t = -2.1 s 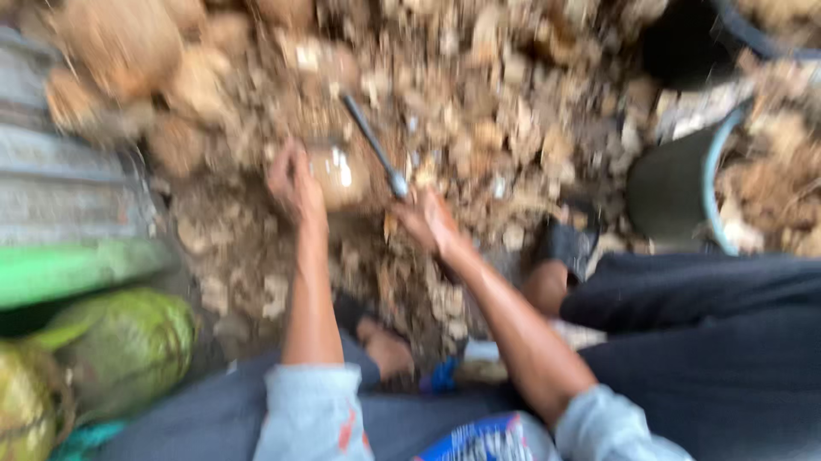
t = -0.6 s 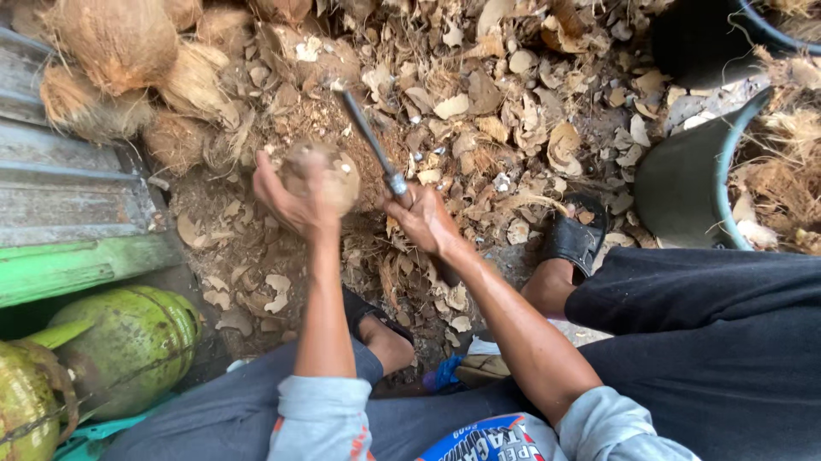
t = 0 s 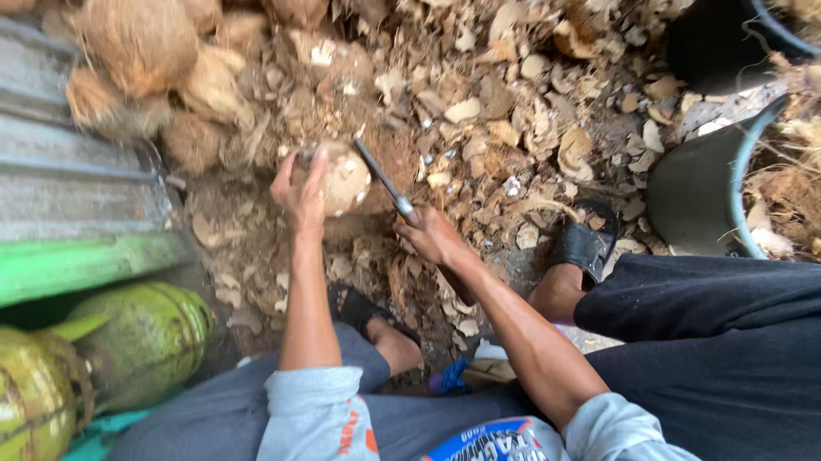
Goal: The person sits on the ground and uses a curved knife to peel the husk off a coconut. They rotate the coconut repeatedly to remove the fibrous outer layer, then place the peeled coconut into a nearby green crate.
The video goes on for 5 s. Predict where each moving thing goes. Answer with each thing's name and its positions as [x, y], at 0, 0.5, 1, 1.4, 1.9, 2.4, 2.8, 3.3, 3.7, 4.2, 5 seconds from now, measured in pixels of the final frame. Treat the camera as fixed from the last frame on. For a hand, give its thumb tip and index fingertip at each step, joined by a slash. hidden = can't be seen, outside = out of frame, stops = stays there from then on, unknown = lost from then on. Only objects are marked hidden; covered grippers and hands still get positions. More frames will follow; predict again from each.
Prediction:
brown coconut with white chipped spots: [333, 178] [341, 169] [351, 157] [353, 159] [354, 161] [321, 175] [333, 174] [341, 171] [338, 170] [328, 163] [334, 161]
cleaver knife with wooden handle: [403, 205] [409, 189] [421, 175] [415, 184] [413, 190] [401, 205] [405, 187] [403, 193] [403, 190] [407, 185] [394, 193]
left hand: [321, 152]/[298, 144] [315, 147]/[308, 143] [329, 129]/[333, 130] [327, 127]/[332, 127] [331, 125]/[324, 118] [319, 164]/[279, 167] [309, 151]/[306, 146] [320, 142]/[315, 137] [319, 148]/[311, 140] [298, 144]/[291, 141] [303, 131]/[308, 143]
right hand: [392, 226]/[405, 237] [397, 208]/[421, 225] [402, 188]/[420, 207] [398, 189]/[415, 215] [402, 216]/[417, 228] [393, 227]/[417, 239] [391, 207]/[412, 224] [387, 198]/[403, 217] [393, 203]/[403, 221] [396, 205]/[415, 216] [375, 209]/[388, 210]

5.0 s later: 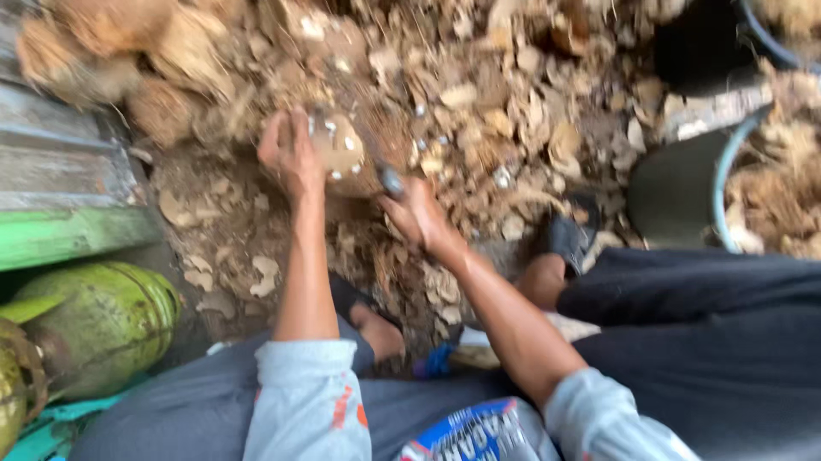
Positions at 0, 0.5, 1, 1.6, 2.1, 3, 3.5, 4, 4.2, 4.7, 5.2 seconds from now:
brown coconut with white chipped spots: [330, 147] [329, 154] [318, 167] [335, 148] [331, 148] [326, 165] [327, 155] [338, 145] [334, 153] [351, 142] [340, 150]
cleaver knife with wooden handle: [391, 182] [397, 179] [400, 178] [405, 185] [404, 183] [396, 196] [429, 174] [421, 176] [426, 173] [424, 174] [424, 166]
left hand: [299, 114]/[303, 127] [301, 120]/[286, 118] [324, 146]/[276, 132] [329, 109]/[321, 109] [320, 110]/[305, 111] [318, 150]/[299, 148] [334, 144]/[298, 122] [363, 125]/[295, 107] [345, 152]/[297, 104] [360, 121]/[333, 101] [332, 134]/[313, 104]
right hand: [372, 197]/[385, 199] [388, 207]/[400, 218] [388, 198]/[403, 206] [390, 201]/[401, 213] [381, 201]/[388, 212] [381, 210]/[397, 221] [400, 187]/[417, 207] [394, 194]/[414, 209] [400, 191]/[410, 198] [398, 190]/[414, 205] [405, 188]/[415, 200]

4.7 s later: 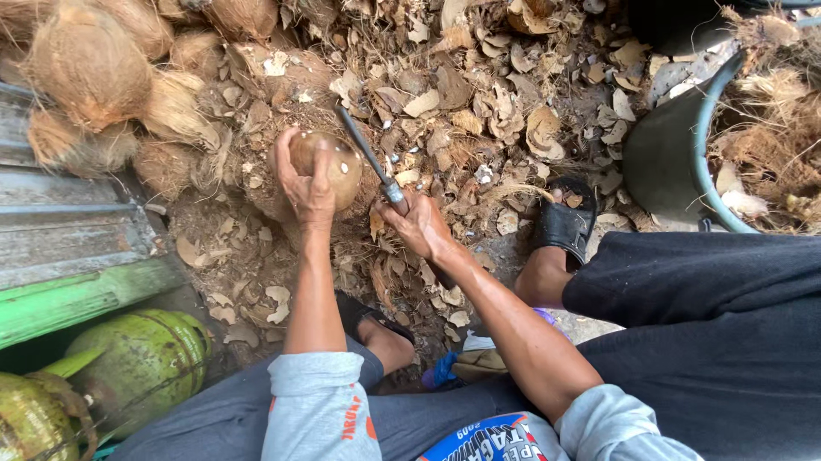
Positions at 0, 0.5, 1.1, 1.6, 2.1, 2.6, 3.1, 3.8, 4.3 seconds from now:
brown coconut with white chipped spots: [323, 168] [313, 178] [279, 203] [284, 175] outside outside [233, 404] [268, 237] [303, 226]
cleaver knife with wooden handle: [391, 191] [392, 181] [364, 218] [390, 180] [399, 171] [400, 153] [345, 162] [344, 173] [344, 173]
left hand: [328, 146]/[300, 131] [302, 164]/[280, 137] [251, 191]/[235, 204] [256, 182]/[258, 169] outside outside [210, 437]/[210, 410] [183, 432]/outside outside
right hand: [378, 207]/[397, 219] [385, 203]/[398, 213] [361, 235]/[387, 242] [386, 195]/[404, 205] [400, 186]/[417, 195] [406, 167]/[418, 155] [355, 197]/[333, 156] [284, 250]/[263, 192] [314, 240]/[299, 180]

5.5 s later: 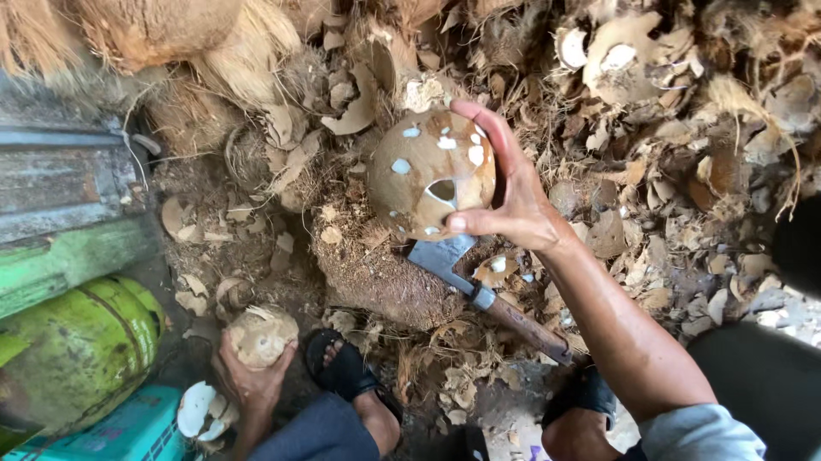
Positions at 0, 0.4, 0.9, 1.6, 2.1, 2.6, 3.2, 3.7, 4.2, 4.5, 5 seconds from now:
brown coconut with white chipped spots: [431, 174] [415, 180] [352, 196] [153, 399] outside outside outside hidden hidden hidden outside
left hand: [290, 347]/[224, 331] [243, 305]/[169, 278] [394, 278]/[275, 172] [198, 421]/[95, 401] outside outside outside outside unknown
right hand: [446, 227]/[459, 107] [429, 228]/[434, 116] [372, 245]/[370, 134] [349, 252]/[328, 208] [391, 240]/[373, 225] [425, 248]/[414, 232] [428, 268]/[410, 256] [427, 284]/[419, 271] [404, 271]/[383, 249] [403, 261]/[389, 244] [459, 270]/[450, 254]

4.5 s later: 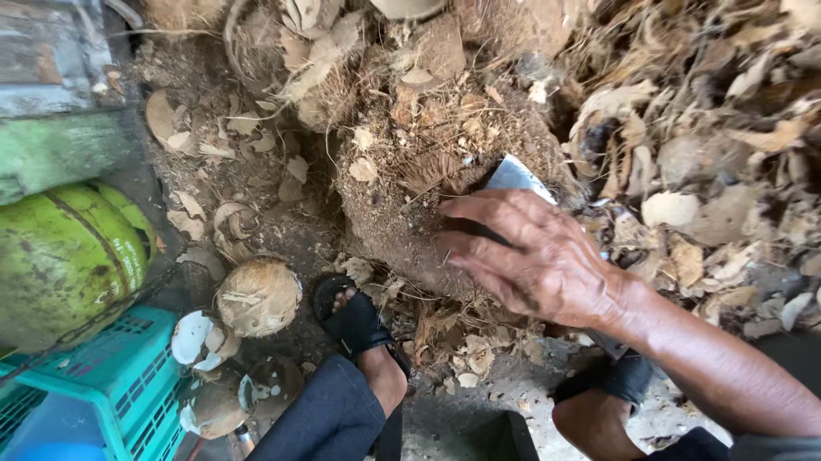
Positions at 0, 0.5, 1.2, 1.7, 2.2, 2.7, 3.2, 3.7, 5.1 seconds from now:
brown coconut with white chipped spots: hidden [81, 451] [54, 415] [15, 423] outside outside outside outside [130, 388]
cleaver knife with wooden handle: [521, 182] [521, 182] [521, 182] [521, 182] [521, 182] [521, 182] [521, 182] [521, 182] [589, 146]
left hand: [131, 400]/[47, 387] [139, 428]/[33, 431] [99, 385]/outside [78, 391]/outside [42, 441]/outside [60, 434]/outside [63, 454]/outside outside [179, 447]/outside
right hand: [460, 264]/[446, 243] [533, 285]/[528, 265] [510, 328]/[504, 313] [502, 342]/[491, 322] [530, 344]/[525, 330] [563, 370]/[558, 352] [561, 361]/[560, 345] [586, 339]/[587, 326] [589, 213]/[628, 173]

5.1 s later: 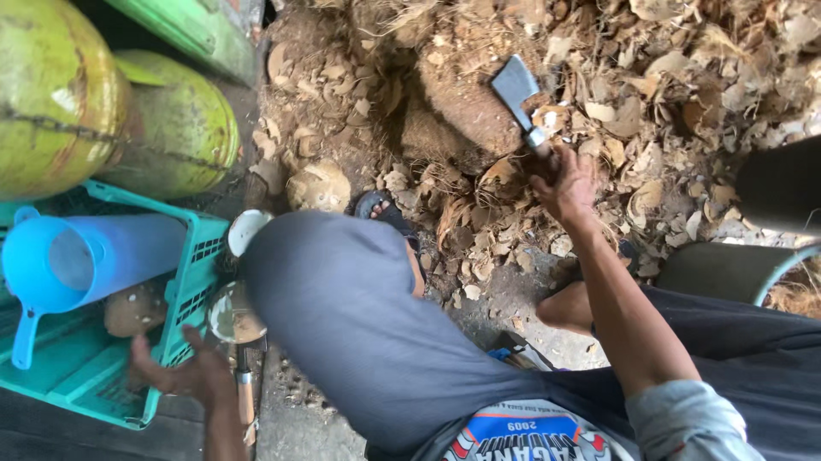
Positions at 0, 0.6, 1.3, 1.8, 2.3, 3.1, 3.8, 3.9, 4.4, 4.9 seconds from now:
cleaver knife with wooden handle: [535, 137] [526, 145] [523, 154] [636, 134] [540, 165] [548, 167] [539, 173] [549, 174] [541, 173] [510, 176]
pale tan dehusked coconut: [318, 188] [323, 188] [315, 136] [446, 8] [481, 123] [465, 114] [477, 120] [471, 119] [478, 126] [465, 130]
left hand: [190, 319]/[139, 335] [338, 216]/[289, 175] [316, 141]/[276, 109] outside [486, 140]/[452, 78] [460, 71]/[449, 73] [472, 80]/[461, 74] [470, 81]/[460, 80] [477, 88]/[459, 79] [447, 95]/[434, 94]
right hand: [538, 182]/[561, 149] [517, 175]/[522, 180] [527, 174]/[528, 187] [607, 157]/[613, 161] [535, 184]/[540, 173] [542, 186]/[542, 201] [531, 178]/[530, 200] [540, 181]/[542, 203] [530, 181]/[533, 191] [496, 197]/[505, 208]

